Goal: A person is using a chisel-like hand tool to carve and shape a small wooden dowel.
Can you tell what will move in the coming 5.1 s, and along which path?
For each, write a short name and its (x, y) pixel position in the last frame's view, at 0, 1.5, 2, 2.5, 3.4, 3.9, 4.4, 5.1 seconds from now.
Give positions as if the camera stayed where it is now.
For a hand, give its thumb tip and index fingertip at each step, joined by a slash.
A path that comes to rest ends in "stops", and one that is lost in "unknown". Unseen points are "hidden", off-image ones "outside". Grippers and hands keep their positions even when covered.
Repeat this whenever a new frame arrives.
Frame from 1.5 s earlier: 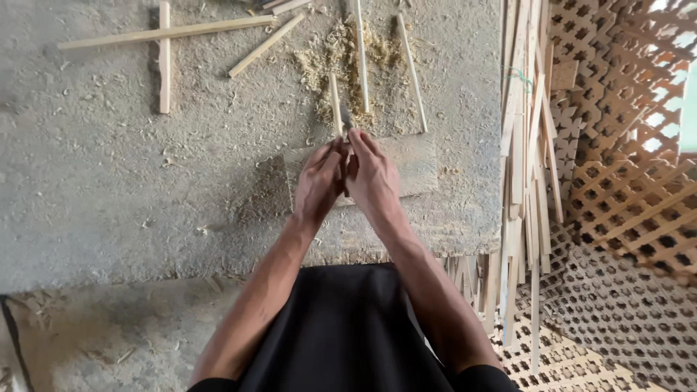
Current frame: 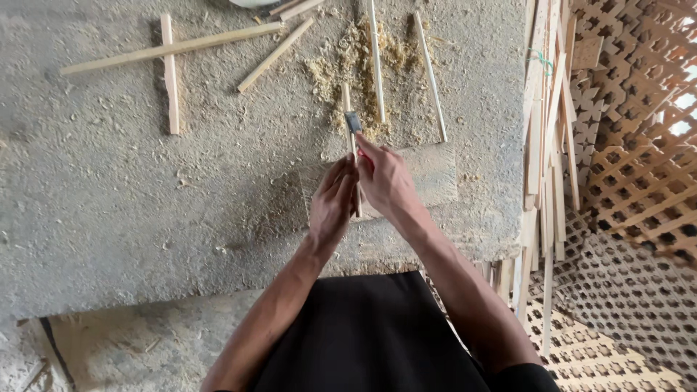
red-handled chisel: (360, 154) (384, 186) (386, 188) (383, 189) (372, 199) (372, 198) (371, 198) (379, 195)
small wooden dowel: (353, 150) (343, 150) (353, 136) (356, 153) (346, 156) (348, 158) (347, 162) (350, 145)
left hand: (360, 182)/(356, 180) (330, 204)/(341, 172) (351, 149)/(349, 149) (352, 151)/(366, 164) (339, 159)/(358, 170) (349, 163)/(346, 150) (353, 167)/(352, 166) (349, 157)/(360, 158)
right hand: (364, 161)/(357, 136) (385, 189)/(386, 166) (386, 190)/(385, 165) (382, 197)/(381, 168) (373, 211)/(373, 181) (374, 213)/(374, 182) (371, 210)/(372, 179) (376, 206)/(377, 174)

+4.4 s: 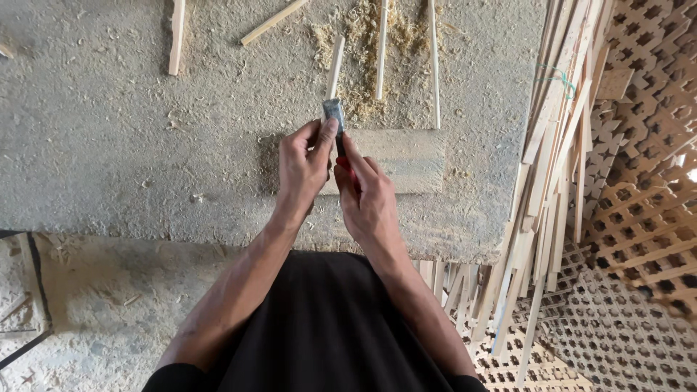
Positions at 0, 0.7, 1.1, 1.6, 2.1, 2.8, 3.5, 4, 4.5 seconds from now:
small wooden dowel: (327, 122) (332, 104) (328, 110) (324, 115) (323, 114) (330, 114) (326, 112) (329, 115) (320, 124)
left hand: (333, 129)/(335, 132) (329, 117)/(344, 124) (333, 120)/(336, 142) (332, 120)/(333, 149) (330, 113)/(336, 152) (336, 115)/(339, 158) (318, 108)/(340, 131) (326, 116)/(336, 145) (322, 114)/(335, 152)

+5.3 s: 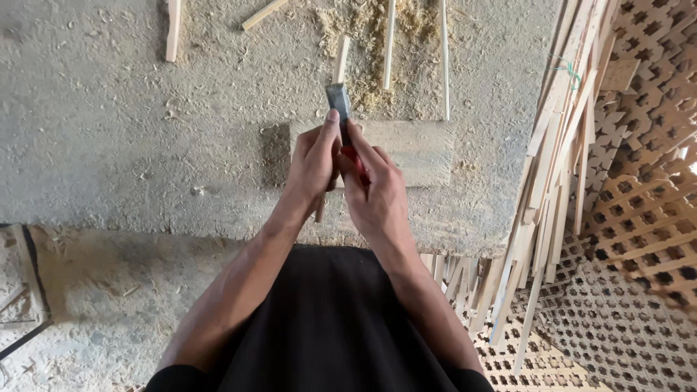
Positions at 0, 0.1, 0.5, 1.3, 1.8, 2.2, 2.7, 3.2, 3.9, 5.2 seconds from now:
red-handled chisel: (347, 148) (344, 153) (347, 150) (348, 163) (346, 159) (345, 160) (343, 163) (347, 154) (346, 160) (353, 156)
small wooden dowel: (332, 128) (329, 125) (330, 135) (333, 121) (326, 125) (329, 118) (333, 115) (333, 108) (331, 112) (331, 134)
left hand: (338, 107)/(347, 151) (338, 109)/(341, 147) (336, 116)/(338, 158) (336, 124)/(341, 148) (334, 125)/(335, 159) (321, 113)/(332, 149) (331, 122)/(343, 135) (326, 112)/(342, 149) (335, 123)/(339, 137) (328, 125)/(343, 165)
right hand: (347, 163)/(353, 128) (342, 168)/(347, 134) (346, 166)/(353, 131) (347, 177)/(354, 142) (344, 172)/(350, 137) (342, 174)/(347, 142) (339, 177)/(347, 144) (343, 169)/(352, 132) (344, 174)/(352, 140) (351, 171)/(359, 135)

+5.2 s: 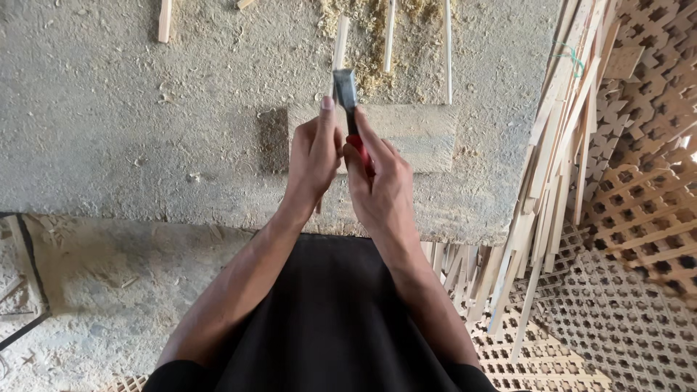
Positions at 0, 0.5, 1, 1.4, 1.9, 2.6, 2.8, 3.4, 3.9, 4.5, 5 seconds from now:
red-handled chisel: (354, 137) (347, 147) (350, 145) (370, 156) (365, 167) (331, 142) (323, 139) (310, 141) (329, 137) (366, 152) (373, 154)
small wooden dowel: (331, 114) (330, 108) (328, 122) (349, 129) (345, 138) (316, 115) (307, 113) (295, 119) (308, 131) (340, 132) (344, 137)
left hand: (328, 105)/(343, 147) (337, 112)/(340, 144) (336, 112)/(342, 155) (357, 121)/(357, 161) (348, 127)/(357, 158) (321, 98)/(324, 140) (315, 97)/(315, 139) (303, 102)/(305, 146) (319, 109)/(319, 163) (337, 114)/(358, 130) (352, 120)/(354, 154)
right hand: (351, 153)/(360, 115) (348, 164)/(356, 127) (351, 162)/(357, 127) (369, 171)/(376, 137) (365, 179)/(366, 146) (328, 155)/(333, 117) (321, 154)/(327, 117) (308, 155)/(313, 120) (332, 151)/(334, 116) (363, 163)/(368, 128) (368, 168)/(374, 132)

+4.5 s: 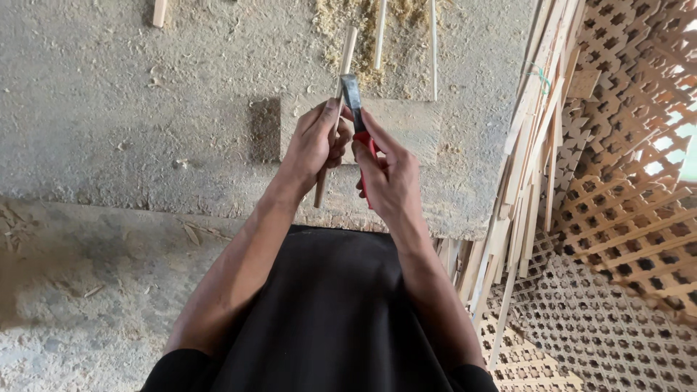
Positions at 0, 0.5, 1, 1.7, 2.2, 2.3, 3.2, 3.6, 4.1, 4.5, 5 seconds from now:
red-handled chisel: (362, 136) (368, 138) (367, 141) (361, 156) (363, 148) (368, 146) (357, 150) (348, 141) (343, 147) (341, 146) (344, 141)
small wooden dowel: (335, 118) (338, 125) (345, 135) (337, 142) (336, 144) (338, 147) (334, 121) (326, 123) (326, 112) (326, 113) (323, 126)
left hand: (334, 99)/(353, 118) (347, 108)/(347, 144) (349, 107)/(352, 148) (350, 121)/(343, 163) (353, 119)/(341, 167) (359, 123)/(341, 170) (341, 113)/(346, 141) (336, 105)/(337, 144) (325, 105)/(336, 128) (327, 106)/(339, 121) (328, 106)/(335, 142)
right hand: (358, 146)/(364, 113) (363, 151)/(370, 117) (363, 155)/(370, 121) (358, 167)/(363, 134) (363, 158)/(368, 125) (368, 154)/(373, 123) (354, 164)/(361, 130) (347, 153)/(352, 118) (339, 158)/(342, 125) (337, 156)/(344, 124) (343, 154)/(347, 119)

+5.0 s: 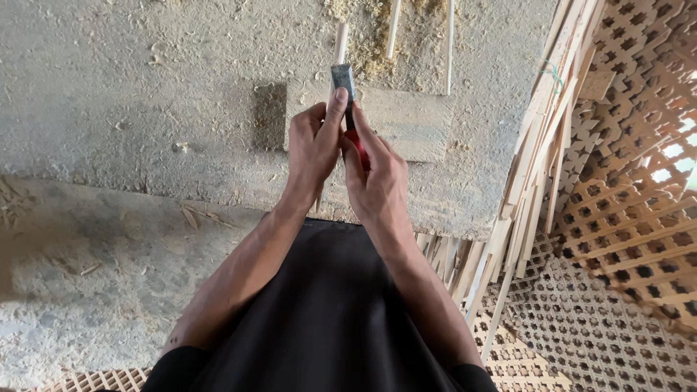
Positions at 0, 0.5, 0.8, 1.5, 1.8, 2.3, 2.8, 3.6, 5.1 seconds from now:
red-handled chisel: (352, 133) (358, 142) (358, 140) (354, 144) (354, 142) (357, 153) (356, 143) (358, 135) (365, 130)
small wooden dowel: (330, 117) (340, 100) (343, 99) (335, 113) (333, 122) (343, 103) (340, 113) (336, 105) (342, 124)
left hand: (337, 95)/(342, 134) (330, 85)/(350, 110) (345, 101)/(352, 106) (348, 106)/(345, 124) (346, 111)/(342, 140) (348, 107)/(358, 121) (347, 107)/(355, 125) (344, 97)/(348, 123) (356, 104)/(354, 144)
right hand: (349, 147)/(357, 110) (352, 155)/(358, 121) (355, 155)/(365, 122) (348, 156)/(358, 123) (350, 153)/(360, 121) (351, 164)/(360, 131) (352, 158)/(363, 123) (353, 146)/(361, 115) (363, 141)/(369, 110)

